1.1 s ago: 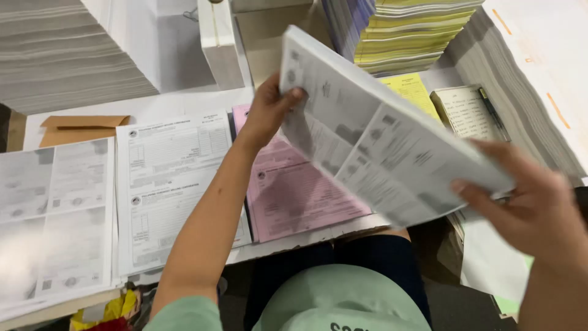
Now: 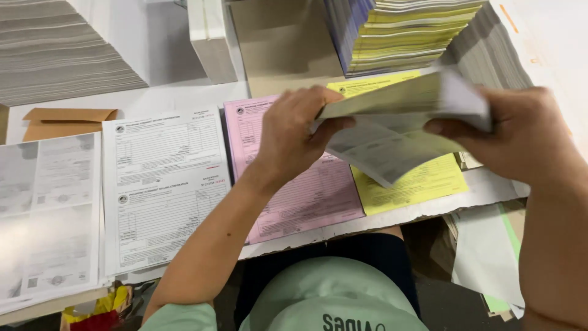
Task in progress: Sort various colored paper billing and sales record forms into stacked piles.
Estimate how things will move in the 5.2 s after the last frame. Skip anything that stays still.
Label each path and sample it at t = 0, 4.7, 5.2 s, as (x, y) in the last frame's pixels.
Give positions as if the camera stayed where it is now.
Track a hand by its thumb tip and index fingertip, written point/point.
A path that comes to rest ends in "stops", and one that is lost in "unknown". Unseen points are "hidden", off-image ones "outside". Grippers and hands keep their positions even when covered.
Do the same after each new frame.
bundle of white, pink and yellow forms: (167, 188) (167, 188) (163, 175)
left hand: (354, 122)/(340, 106) (164, 94)/(157, 67) (39, 270)/(35, 251)
right hand: (439, 134)/(448, 99) (263, 155)/(268, 142) (178, 236)/(187, 232)

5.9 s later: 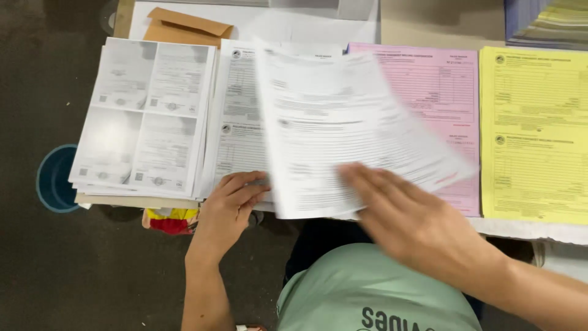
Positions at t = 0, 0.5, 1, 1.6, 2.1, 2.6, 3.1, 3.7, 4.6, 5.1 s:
bundle of white, pink and yellow forms: (345, 138) (445, 149) (494, 125) outside (572, 145) (547, 101) outside (544, 147) (568, 144) outside
white invoice sheet: hidden (278, 125) (260, 120) (379, 144) (388, 131) (366, 170) hidden hidden hidden hidden
white invoice sheet: hidden hidden hidden (324, 121) (324, 121) (324, 121) (324, 121) (288, 130) (284, 116) (318, 91)
left hand: (259, 196)/(266, 188) (258, 197)/(257, 191) (219, 167)/(210, 161) (398, 217)/(398, 201) (381, 211)/(394, 198) (387, 204)/(407, 185) (318, 195)/(311, 176) (259, 210)/(270, 187) (251, 200)/(253, 186) (274, 152)/(293, 128)
right hand: (373, 211)/(362, 197) (429, 234)/(431, 228) (456, 166)/(447, 131) (567, 230)/(550, 203) outside (432, 213)/(431, 189) outside (552, 239)/(550, 229) (575, 205)/(570, 205) unknown

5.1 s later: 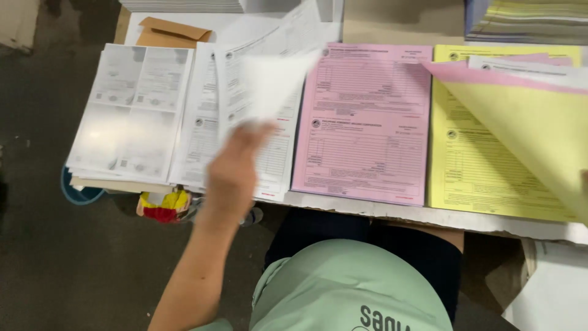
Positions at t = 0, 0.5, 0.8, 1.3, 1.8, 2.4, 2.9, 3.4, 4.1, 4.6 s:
bundle of white, pink and yellow forms: (582, 129) outside (469, 55) (416, 113) (476, 51) (496, 149) (515, 139) outside (441, 78) (480, 70)
white invoice sheet: (266, 87) (413, 119) (396, 123) hidden hidden hidden hidden hidden hidden hidden
white invoice sheet: hidden (273, 117) (273, 117) (273, 117) (273, 117) (254, 123) (269, 89) (390, 112) (371, 151) hidden
left hand: (251, 148)/(266, 126) (374, 204)/(380, 195) (391, 190)/(379, 184) (389, 189)/(389, 184) (284, 204)/(277, 177) (231, 195)/(235, 189) (268, 154)/(272, 127) (365, 201)/(360, 194) (361, 197)/(370, 188) (300, 198)/(295, 178)

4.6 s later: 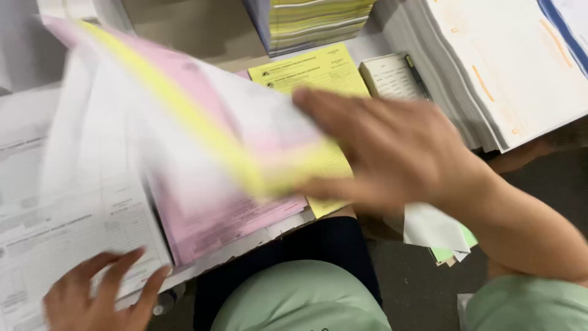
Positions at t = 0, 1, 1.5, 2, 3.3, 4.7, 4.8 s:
bundle of white, pink and yellow forms: (198, 124) (313, 128) (323, 102) (337, 66) hidden (319, 128) (319, 129)
white invoice sheet: (69, 234) (17, 247) (16, 258) (91, 203) hidden hidden hidden
white invoice sheet: hidden hidden hidden outside outside (150, 188) (159, 182)
left hand: (155, 286)/(134, 271) (62, 316)/(64, 309) (25, 309)/(18, 302) (205, 249)/(206, 226) (100, 326)/(77, 299) (227, 244)/(225, 223) (233, 244)/(228, 228)
right hand: (306, 158)/(290, 125) (363, 200)/(356, 183) unknown

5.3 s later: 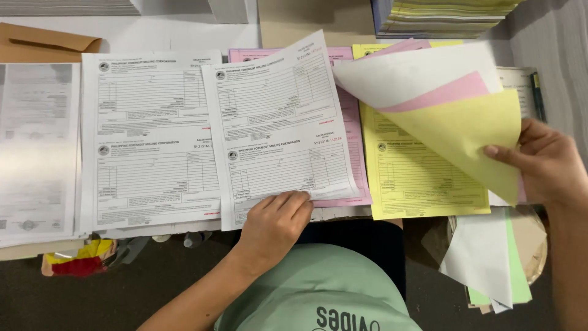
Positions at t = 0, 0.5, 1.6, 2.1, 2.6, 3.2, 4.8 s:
bundle of white, pink and yellow forms: (446, 110) (479, 59) (401, 133) (411, 118) (483, 62) (329, 127) (427, 128)
white invoice sheet: (149, 140) (149, 140) (153, 147) (163, 110) (295, 131) hidden hidden
left hand: (304, 212)/(305, 206) (301, 213)/(303, 205) (146, 218)/(145, 209) (219, 175)/(212, 138) (291, 206)/(295, 194) (305, 192)/(303, 193) (156, 217)/(146, 214)
right hand: (488, 146)/(487, 136) (435, 120)/(447, 68) (448, 222)/(445, 215) (457, 170)/(452, 165) (395, 133)/(394, 100) (324, 198)/(315, 177) (436, 208)/(448, 198)

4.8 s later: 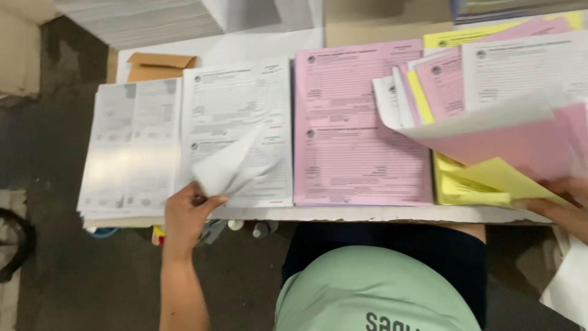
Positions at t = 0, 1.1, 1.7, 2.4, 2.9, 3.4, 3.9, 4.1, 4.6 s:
bundle of white, pink and yellow forms: (501, 115) (540, 83) (374, 99) (441, 131) (498, 119) (533, 103) outside outside (530, 51)
white invoice sheet: (237, 138) (328, 125) (305, 173) hidden hidden hidden hidden hidden hidden
white invoice sheet: hidden (232, 142) (232, 142) (232, 142) (237, 145) (249, 136) (338, 126) (335, 131) (340, 130)
left hand: (224, 197)/(217, 195) (350, 194)/(354, 185) (362, 196)/(371, 178) (335, 197)/(338, 194) (241, 219)/(240, 198) (231, 178)/(218, 174) (358, 201)/(363, 187) (358, 194)/(357, 185) (353, 195)/(371, 173)
right hand: (516, 207)/(534, 197) outside (383, 190)/(378, 169) (508, 199)/(516, 184) (556, 195)/(557, 190) unknown

